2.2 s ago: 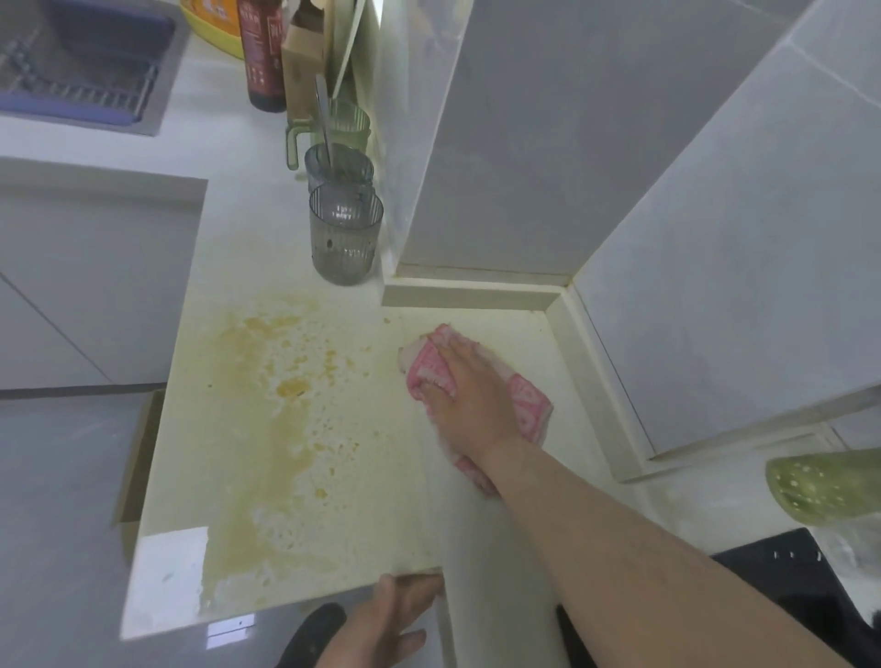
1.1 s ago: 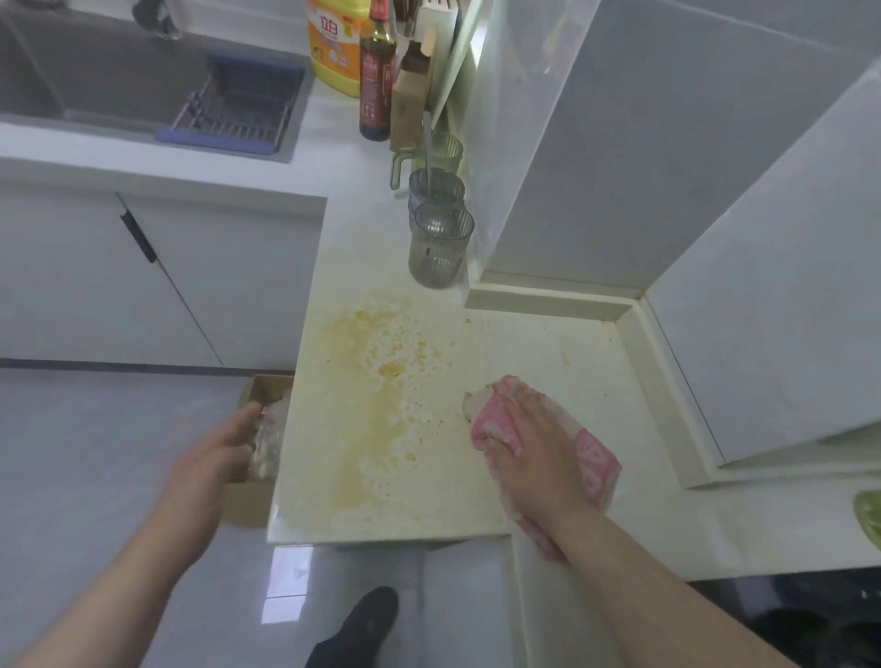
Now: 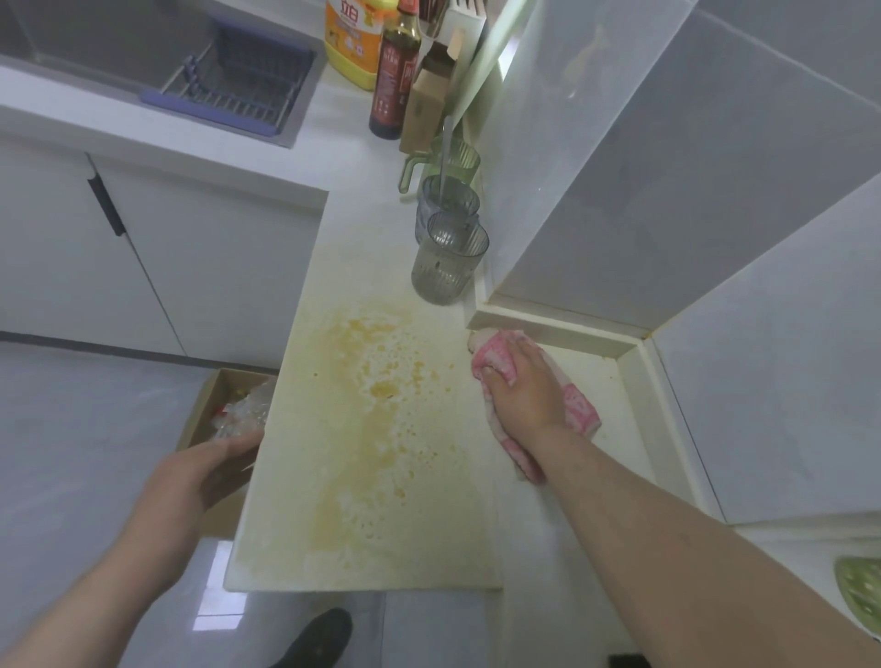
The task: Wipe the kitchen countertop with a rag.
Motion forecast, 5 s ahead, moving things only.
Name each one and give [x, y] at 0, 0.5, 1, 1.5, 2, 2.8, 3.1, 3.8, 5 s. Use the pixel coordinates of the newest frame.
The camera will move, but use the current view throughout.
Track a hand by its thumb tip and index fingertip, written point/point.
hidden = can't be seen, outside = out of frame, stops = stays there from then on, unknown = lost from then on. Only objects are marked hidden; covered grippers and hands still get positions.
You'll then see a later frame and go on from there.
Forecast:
pink and white rag: [530, 394] [533, 467] [539, 472] [550, 409] [546, 418] [581, 400] [601, 408] [583, 502] [513, 491]
left hand: [230, 445]/[273, 431] [224, 444]/[269, 433] [238, 439]/[291, 453] [210, 438]/[274, 442] [212, 437]/[276, 442] [203, 431]/[263, 441] [205, 432]/[260, 439] [212, 438]/[265, 434] [212, 441]/[265, 439]
right hand: [487, 366]/[505, 335] [496, 430]/[499, 392] [505, 439]/[513, 400] [515, 377]/[526, 347] [499, 388]/[523, 358] [546, 373]/[558, 349] [559, 370]/[573, 359] [534, 461]/[564, 423] [466, 474]/[479, 414]

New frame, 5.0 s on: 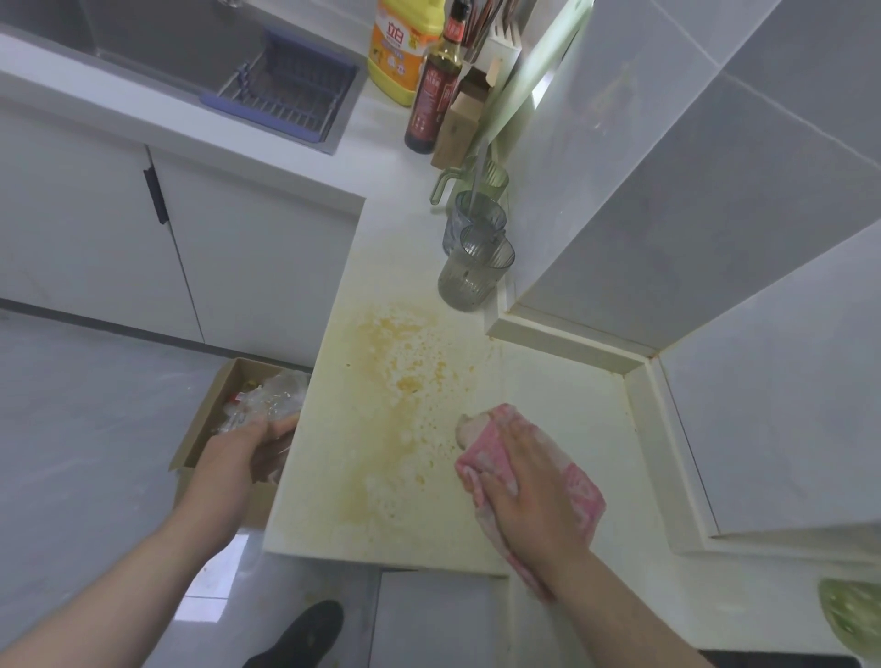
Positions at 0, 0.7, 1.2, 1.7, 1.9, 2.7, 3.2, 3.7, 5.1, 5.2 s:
pink and white rag: [527, 486] [515, 542] [501, 439] [492, 382] [484, 398] [460, 537] [444, 456] [430, 360] [378, 462] [376, 432]
left hand: [259, 417]/[307, 419] [256, 418]/[306, 419] [256, 418]/[307, 415] [251, 416]/[305, 414] [252, 417]/[303, 415] [264, 414]/[311, 416] [262, 417]/[313, 420] [277, 420]/[313, 415] [242, 407]/[305, 425] [239, 408]/[299, 425]
right hand: [485, 467]/[498, 414] [457, 535]/[476, 473] [458, 413]/[475, 373] [454, 357]/[473, 328] [442, 374]/[460, 340] [401, 540]/[411, 474] [385, 441]/[407, 388] [382, 339]/[402, 306] [317, 462]/[332, 399] [316, 431]/[333, 373]

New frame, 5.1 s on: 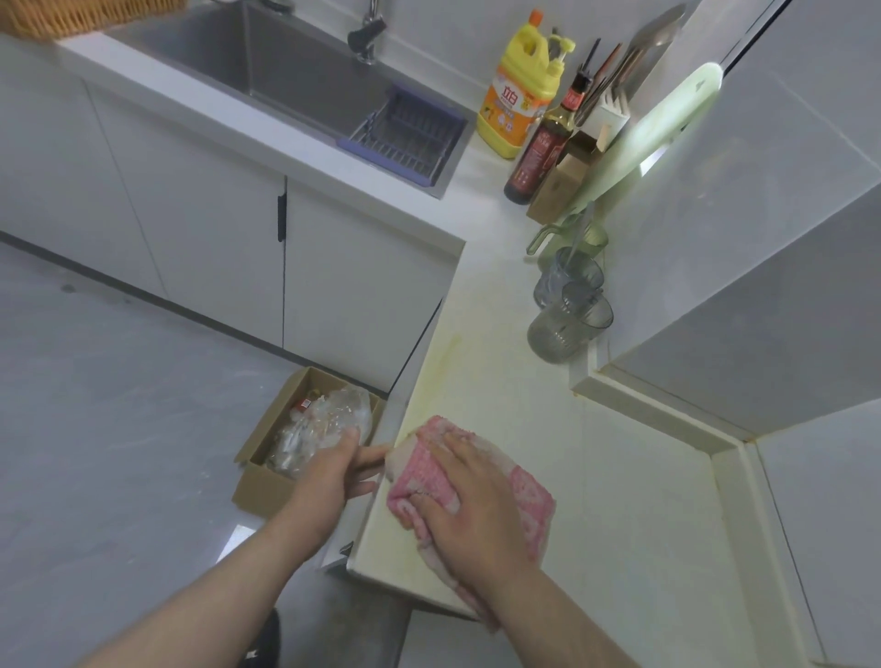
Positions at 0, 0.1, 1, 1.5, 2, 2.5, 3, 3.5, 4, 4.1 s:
pink and white rag: [468, 503] [468, 473] [473, 364] [462, 442] [455, 556] [481, 577] [442, 560] [558, 608] [572, 591] [571, 579]
left hand: [349, 426]/[402, 453] [345, 426]/[396, 451] [347, 434]/[391, 451] [338, 433]/[392, 454] [321, 475]/[386, 500] [316, 465]/[380, 506] [316, 468]/[377, 506] [347, 485]/[395, 506] [402, 593]/[386, 488] [400, 572]/[382, 487]
right hand: [413, 492]/[428, 432] [415, 461]/[431, 407] [429, 339]/[449, 310] [406, 421]/[431, 378] [387, 562]/[411, 481] [415, 607]/[435, 522] [377, 588]/[397, 504] [503, 606]/[523, 531] [516, 566]/[547, 500] [516, 548]/[548, 487]

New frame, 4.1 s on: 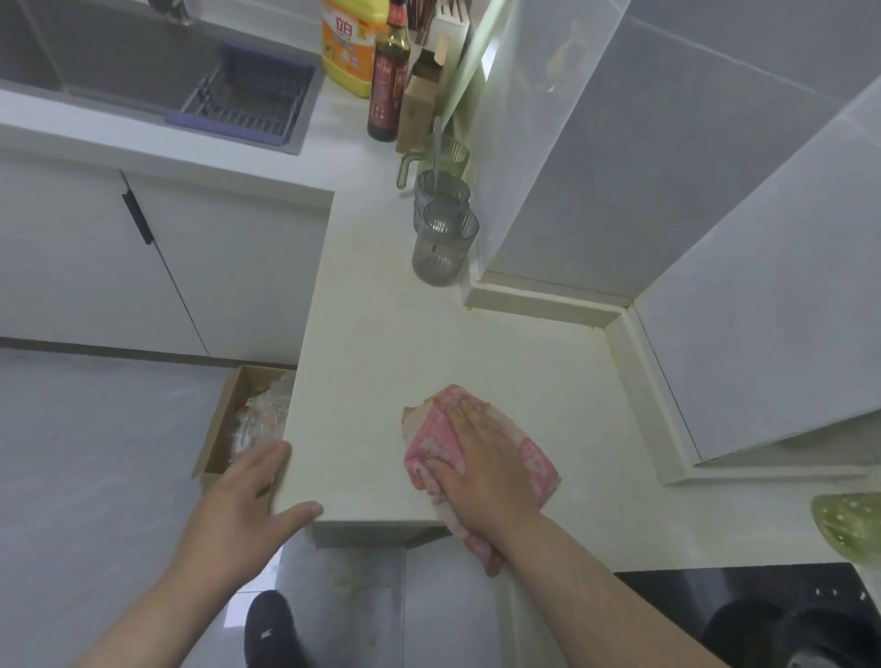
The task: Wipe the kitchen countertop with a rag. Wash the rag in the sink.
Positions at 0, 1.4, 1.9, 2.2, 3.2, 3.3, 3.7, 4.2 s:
pink and white rag: [479, 466] [299, 577] outside outside outside outside outside outside
left hand: [315, 508]/[284, 442] [225, 604]/[263, 477] outside unknown
right hand: [425, 455]/[447, 395] [360, 422]/[265, 458] [10, 549]/outside outside outside outside outside outside

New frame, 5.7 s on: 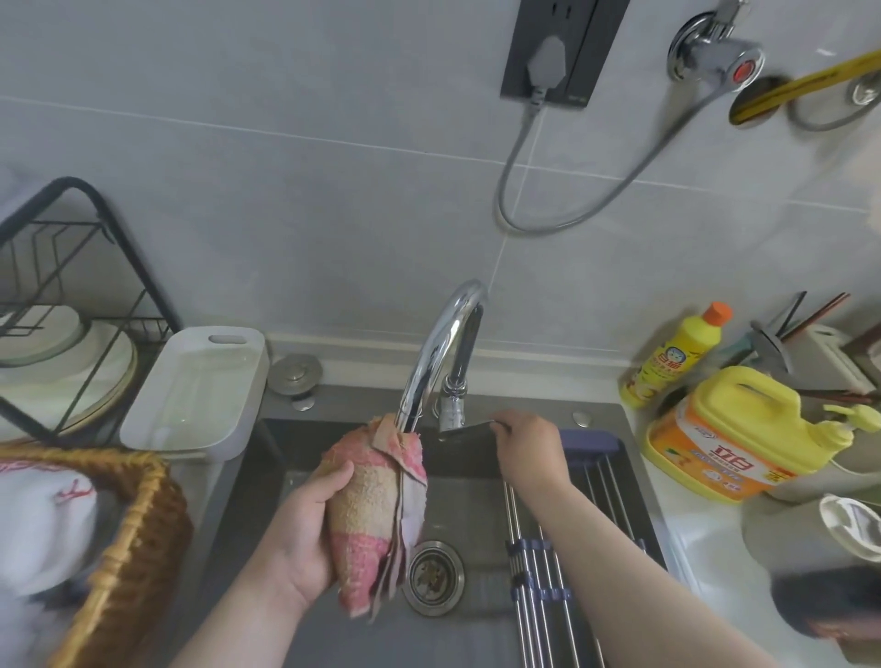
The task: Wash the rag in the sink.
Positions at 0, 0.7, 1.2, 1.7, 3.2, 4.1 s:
pink and white rag: [376, 510] [366, 525] [379, 535] [383, 531] [364, 532] [362, 531]
chrome faucet lever: [471, 431] [457, 458] stops
left hand: [366, 469]/[380, 454] [359, 481]/[373, 467] [370, 499]/[372, 477] [360, 499]/[352, 485] [338, 466]/[348, 481] [340, 466]/[350, 478]
right hand: [501, 418]/[491, 420] [459, 465]/[472, 442] [435, 473]/[419, 468] [424, 492]/[416, 482] [410, 455]/[388, 495] [408, 463]/[396, 507]

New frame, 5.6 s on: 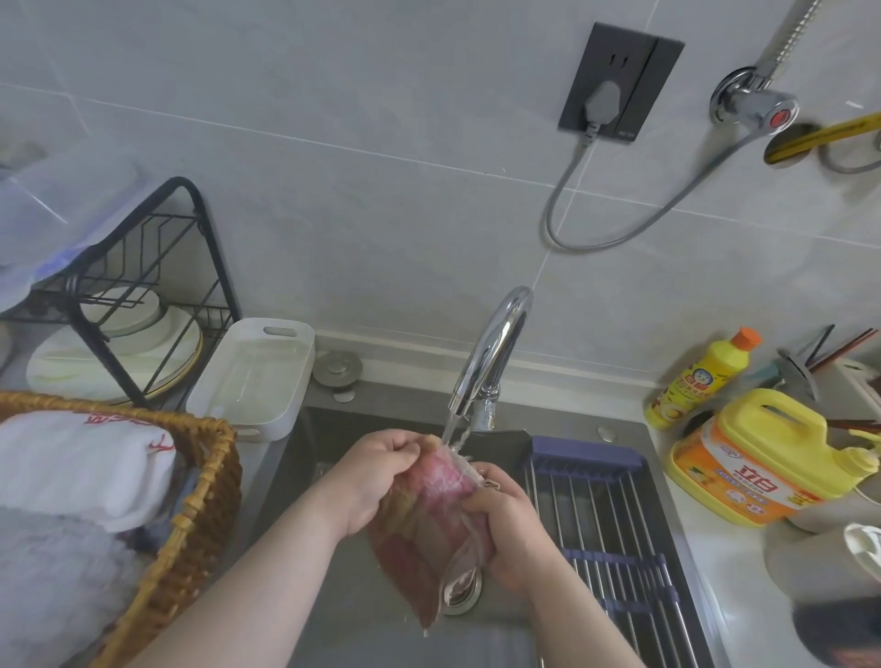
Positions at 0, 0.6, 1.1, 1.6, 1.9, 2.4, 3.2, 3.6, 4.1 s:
pink and white rag: [432, 526] [452, 499] [443, 500] [453, 504] [450, 510] [449, 486] [443, 475] [438, 458] [422, 465]
left hand: [418, 449]/[441, 448] [443, 471]/[435, 482] [406, 486]/[411, 478] [401, 458]/[411, 460] [407, 452]/[412, 471] [401, 463]/[402, 446] [396, 456]/[395, 434] [395, 453]/[381, 405] [393, 486]/[373, 425]
right hand: [460, 511]/[449, 489] [480, 465]/[463, 445] [490, 454]/[472, 437] [499, 472]/[479, 453] [494, 473]/[473, 456] [492, 453]/[470, 446] [485, 451]/[455, 442] [463, 479]/[462, 424] [446, 484]/[442, 429]

